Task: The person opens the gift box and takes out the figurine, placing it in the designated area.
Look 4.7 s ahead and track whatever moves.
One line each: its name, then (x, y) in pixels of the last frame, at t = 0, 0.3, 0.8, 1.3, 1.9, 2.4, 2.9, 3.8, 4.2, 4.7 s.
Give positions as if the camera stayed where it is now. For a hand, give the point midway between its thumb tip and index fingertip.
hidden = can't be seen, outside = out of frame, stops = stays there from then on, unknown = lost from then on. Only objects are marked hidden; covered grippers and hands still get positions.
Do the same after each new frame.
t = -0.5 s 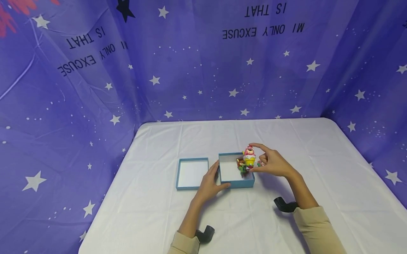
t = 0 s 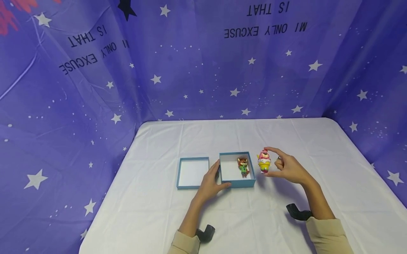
pink bear figurine in yellow outfit: (265, 162) (270, 166) (273, 176) (271, 183) stops
right hand: (265, 162) (270, 167) (273, 177) (272, 183) (272, 185) (272, 185) (273, 184) (262, 168) (252, 163) (243, 165)

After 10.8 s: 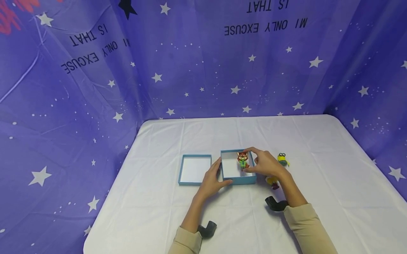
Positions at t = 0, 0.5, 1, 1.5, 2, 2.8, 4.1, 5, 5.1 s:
fox figurine in green shirt: (243, 160) (249, 154) (257, 150) (270, 150) (282, 153) (293, 159) (292, 173) stops
right hand: (242, 162) (248, 156) (257, 152) (270, 152) (282, 155) (294, 161) (293, 176) stops

